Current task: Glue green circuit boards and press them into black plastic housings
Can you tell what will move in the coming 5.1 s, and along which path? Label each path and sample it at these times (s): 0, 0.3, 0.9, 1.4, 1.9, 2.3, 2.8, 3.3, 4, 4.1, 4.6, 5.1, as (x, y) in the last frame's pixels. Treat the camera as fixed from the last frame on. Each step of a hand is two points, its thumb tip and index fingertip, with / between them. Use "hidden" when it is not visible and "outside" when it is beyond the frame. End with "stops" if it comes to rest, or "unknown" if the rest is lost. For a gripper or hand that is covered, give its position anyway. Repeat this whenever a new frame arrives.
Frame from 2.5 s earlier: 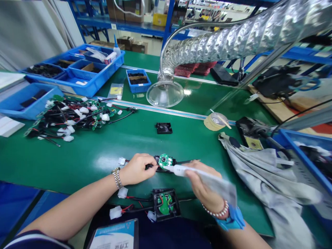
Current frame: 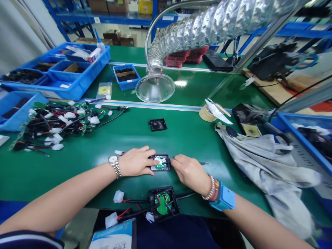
left hand: (154, 172)/(159, 162) (154, 172)/(158, 162) (154, 171)/(159, 162) (152, 173)/(159, 161) (139, 157)/(149, 154) (141, 147)/(149, 143) (144, 152)/(144, 154) (145, 159)/(144, 162) (147, 158)/(147, 162) (147, 159)/(147, 163) (146, 166)/(146, 159) (156, 170)/(160, 159)
right hand: (175, 164)/(173, 166) (173, 164)/(172, 168) (172, 163)/(168, 162) (164, 169)/(163, 166) (164, 170)/(160, 167) (164, 170)/(160, 167) (164, 170)/(161, 167) (165, 168)/(157, 162) (160, 169)/(156, 158) (161, 169)/(156, 158) (165, 170)/(158, 157) (170, 160)/(168, 162)

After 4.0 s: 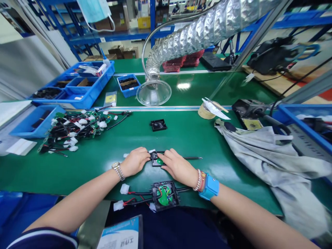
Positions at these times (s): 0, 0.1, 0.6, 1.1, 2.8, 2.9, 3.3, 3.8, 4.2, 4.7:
green circuit board with cables: (159, 160) (159, 160) (160, 161) (162, 158) (63, 171) outside outside outside hidden hidden
black plastic housing: (160, 159) (159, 159) (160, 159) (162, 158) (64, 172) outside outside outside hidden hidden
black housing with fitted green board: (165, 195) (165, 195) (165, 195) (165, 195) (72, 188) outside outside outside hidden hidden
left hand: (149, 155)/(149, 159) (149, 156)/(149, 160) (149, 163)/(148, 156) (158, 166)/(161, 156) (16, 211)/(30, 203) outside unknown
right hand: (162, 165)/(157, 155) (162, 165)/(157, 156) (166, 165)/(159, 154) (171, 157)/(169, 159) unknown

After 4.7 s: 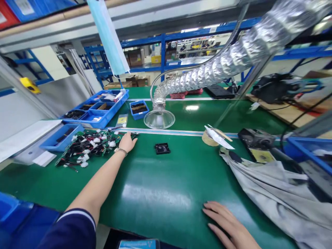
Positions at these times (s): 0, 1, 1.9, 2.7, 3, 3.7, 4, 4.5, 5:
white glue tube: (219, 138) (219, 138) (219, 138) (219, 138) (219, 138) (210, 178) (195, 183) (197, 218) (191, 215)
green circuit board with cables: hidden (146, 174) (147, 180) (158, 195) stops
left hand: (136, 138)/(133, 133) (145, 188)/(148, 187) (141, 184)/(141, 191) (148, 198)/(148, 204) stops
right hand: (211, 225)/(202, 210) (145, 194)/(145, 191) (165, 184)/(161, 183) (173, 198)/(170, 195) (221, 142)/(215, 150) (206, 163)/(208, 176) (193, 173)/(196, 192) (181, 204)/(186, 218) (179, 203)/(182, 215)

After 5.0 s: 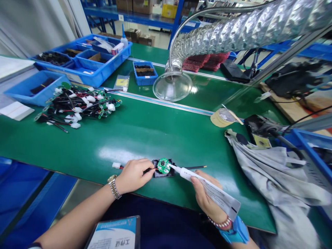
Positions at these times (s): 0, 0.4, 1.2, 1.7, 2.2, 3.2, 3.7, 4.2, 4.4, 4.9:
white glue tube: (209, 187) (208, 188) (206, 196) (201, 195) (194, 192) (234, 114) stops
left hand: (153, 169)/(153, 172) (153, 169)/(154, 172) (153, 169)/(153, 172) (153, 169)/(153, 172) (153, 169)/(154, 172) (152, 169)/(154, 172) (154, 169)/(159, 165) (152, 162)/(159, 166) (152, 163)/(159, 168) (158, 180)/(158, 168)
right hand: (193, 174)/(193, 185) (192, 175)/(194, 187) (188, 180)/(190, 192) (182, 179)/(183, 189) (177, 179)/(181, 193) (182, 165)/(180, 158) (178, 168)/(177, 169) (191, 172)/(181, 171) (185, 175)/(178, 175) (179, 173)/(175, 169)

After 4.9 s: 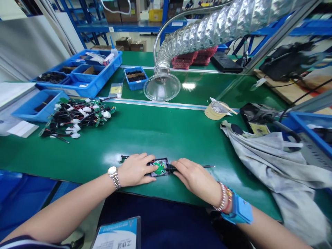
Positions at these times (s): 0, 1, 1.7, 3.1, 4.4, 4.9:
left hand: (156, 178)/(156, 167) (154, 178)/(156, 167) (154, 177)/(156, 167) (155, 178)/(155, 168) (147, 165)/(146, 168) (145, 166)/(146, 170)
right hand: (174, 169)/(170, 166) (170, 167)/(171, 172) (171, 165)/(168, 167) (165, 177)/(162, 168) (164, 175)/(158, 171) (163, 173)/(153, 165)

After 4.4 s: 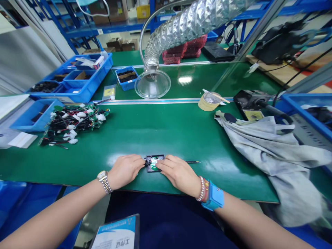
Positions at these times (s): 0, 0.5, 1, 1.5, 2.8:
left hand: (144, 162)/(143, 165) (142, 163)/(143, 167) (143, 164)/(143, 164) (144, 163)/(143, 168) (154, 168)/(160, 161)
right hand: (160, 170)/(155, 166) (160, 169)/(150, 162) (157, 171)/(152, 159) (157, 170)/(151, 161) (211, 97)/(214, 98)

